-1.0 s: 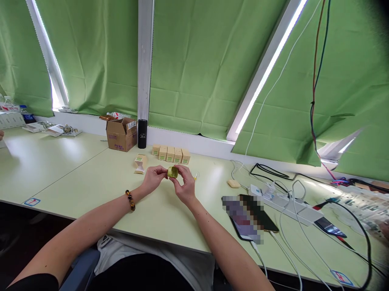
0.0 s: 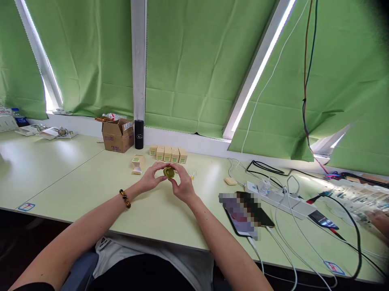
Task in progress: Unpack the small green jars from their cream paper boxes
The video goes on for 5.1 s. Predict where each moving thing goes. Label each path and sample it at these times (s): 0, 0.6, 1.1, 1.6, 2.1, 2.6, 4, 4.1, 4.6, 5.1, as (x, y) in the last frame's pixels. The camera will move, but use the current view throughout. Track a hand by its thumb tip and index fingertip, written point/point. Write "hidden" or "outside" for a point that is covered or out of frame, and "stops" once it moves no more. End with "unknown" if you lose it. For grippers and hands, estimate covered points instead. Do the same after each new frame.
small green jar without cap: (169, 172) (167, 173) (167, 175) (167, 175) (168, 174) (168, 172) (157, 162) (156, 161) (158, 166) (155, 166)
tiny yellow insert: hidden hidden hidden hidden hidden hidden (181, 168) (178, 169) (170, 170) (169, 171)
left hand: (167, 177)/(171, 165) (168, 177)/(169, 168) (169, 176)/(171, 170) (169, 176)/(171, 170) (168, 176)/(171, 168) (167, 175)/(170, 166) (156, 159)/(157, 164) (159, 163)/(156, 165) (156, 168)/(156, 170) (153, 169)/(154, 165)
right hand: (172, 178)/(170, 164) (172, 175)/(168, 173) (173, 174)/(168, 174) (173, 174)/(169, 176) (174, 174)/(170, 179) (173, 174)/(171, 179) (183, 167)/(182, 168) (181, 167)/(179, 169) (172, 170)/(170, 171) (176, 172)/(172, 173)

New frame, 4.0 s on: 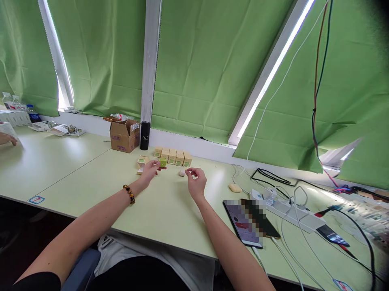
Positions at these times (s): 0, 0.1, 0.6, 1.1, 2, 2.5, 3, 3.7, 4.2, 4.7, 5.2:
tiny yellow insert: (187, 171) (184, 172) (174, 172) stops
cream paper box: (187, 159) (187, 159) (187, 159) (187, 159) (187, 159) (187, 158) (186, 160) (170, 183) (169, 183) (169, 181) (173, 179)
left hand: (162, 161)/(162, 166) (164, 164)/(161, 167) (161, 170)/(160, 171) (158, 170)/(158, 166) (162, 173)/(162, 176) (165, 177)/(165, 180) (162, 169)/(165, 169) (161, 180)/(170, 168) (164, 189)/(169, 171) (170, 192)/(169, 170) (172, 185)/(171, 175)
right hand: (188, 170)/(187, 171) (186, 171)/(184, 172) (176, 173)/(174, 174) (180, 175)/(176, 175) (192, 164)/(190, 156) (190, 165)/(190, 158) (185, 164)/(190, 155) (181, 189)/(180, 175) (182, 188)/(180, 179) (184, 187)/(180, 178) (181, 182)/(182, 175)

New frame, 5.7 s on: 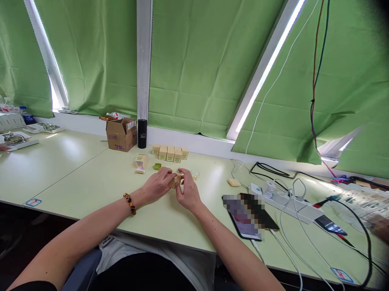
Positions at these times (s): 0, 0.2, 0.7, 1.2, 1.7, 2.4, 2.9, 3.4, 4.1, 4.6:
cream paper box: (174, 179) (176, 180) (176, 181) (175, 176) (175, 175) (175, 177) (172, 170) (164, 161) (165, 162) (161, 162)
small green jar with white cap: hidden hidden hidden hidden hidden hidden (180, 174) (177, 182) stops
clear plastic jar holder: hidden hidden hidden hidden hidden hidden (177, 174) (175, 186) stops
left hand: (167, 185)/(177, 176) (167, 184)/(177, 177) (171, 186)/(177, 178) (173, 182)/(173, 174) (171, 181)/(176, 167) (169, 180)/(180, 171) (165, 174)/(174, 165) (161, 167)/(160, 153) (159, 159)/(164, 158) (159, 161)/(165, 159)
right hand: (177, 184)/(178, 170) (177, 186)/(177, 170) (180, 184)/(181, 170) (190, 172)/(195, 165) (189, 182)/(178, 173) (177, 178)/(176, 177) (186, 171)/(186, 174) (180, 178)/(180, 180) (182, 177)/(180, 176) (182, 177)/(180, 175)

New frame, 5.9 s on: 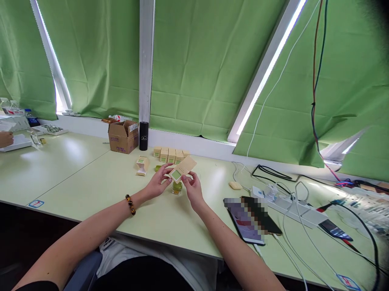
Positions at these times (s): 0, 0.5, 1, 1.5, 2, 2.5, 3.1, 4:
cream paper box: (181, 171) (180, 171) (180, 172) (178, 172) (180, 172) (180, 172) (179, 174) (173, 174)
left hand: (174, 179)/(174, 164) (173, 178)/(173, 164) (173, 179)/(172, 165) (174, 181)/(172, 167) (174, 185)/(174, 168) (171, 178)/(175, 170) (175, 179)/(175, 175) (163, 171)/(165, 172)

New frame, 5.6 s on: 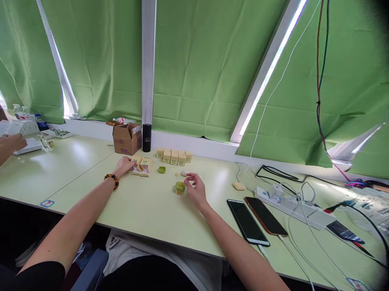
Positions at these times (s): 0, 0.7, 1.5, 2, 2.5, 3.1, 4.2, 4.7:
small green jar with white cap: (180, 187) (181, 187) (177, 178) (179, 177) (179, 177) (176, 178) (167, 169) (167, 169)
clear plastic jar holder: (179, 192) (179, 191) (176, 180) (181, 180) (180, 182) (180, 180) (188, 175) (212, 169)
left hand: (137, 162)/(132, 164) (175, 188)/(179, 176) (174, 181)/(180, 169) (172, 178)/(178, 169) (176, 173)/(177, 172) (175, 172)/(175, 174) (164, 163)/(164, 168) (164, 164)/(165, 168)
right hand: (186, 179)/(186, 175) (186, 189)/(186, 181) (178, 185)/(182, 176) (179, 183)/(185, 174) (184, 177)/(180, 177) (177, 182)/(182, 173) (193, 175)/(192, 172) (211, 169)/(214, 170)

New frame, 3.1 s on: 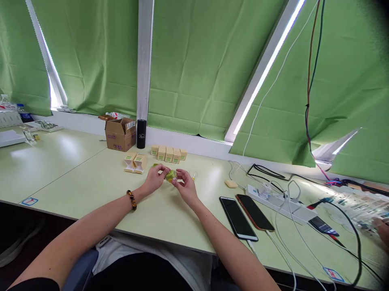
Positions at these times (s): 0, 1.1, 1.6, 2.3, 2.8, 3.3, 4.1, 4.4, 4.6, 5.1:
small green jar with white cap: (171, 175) (161, 166) (162, 167) (162, 167) (162, 167) (162, 167) (172, 171) (180, 171) (176, 173) (176, 172)
clear plastic jar holder: (174, 178) (183, 172) (206, 167) (202, 177) (198, 177) (200, 177) (203, 176) stops
left hand: (169, 169)/(169, 172) (159, 161)/(159, 166) (159, 162)/(159, 165) (158, 163)/(159, 165) (159, 162)/(159, 165) (159, 163)/(159, 166) (171, 170)/(169, 172) (168, 173)/(170, 164) (168, 177)/(177, 166) (169, 176)/(174, 169)
right hand: (171, 180)/(176, 171) (188, 173)/(187, 170) (205, 167)/(208, 168) (207, 181)/(203, 175) (197, 176)/(195, 175) (200, 175)/(197, 173) (170, 176)/(174, 167) (176, 175)/(181, 167) (173, 177)/(176, 170) (172, 176)/(174, 172)

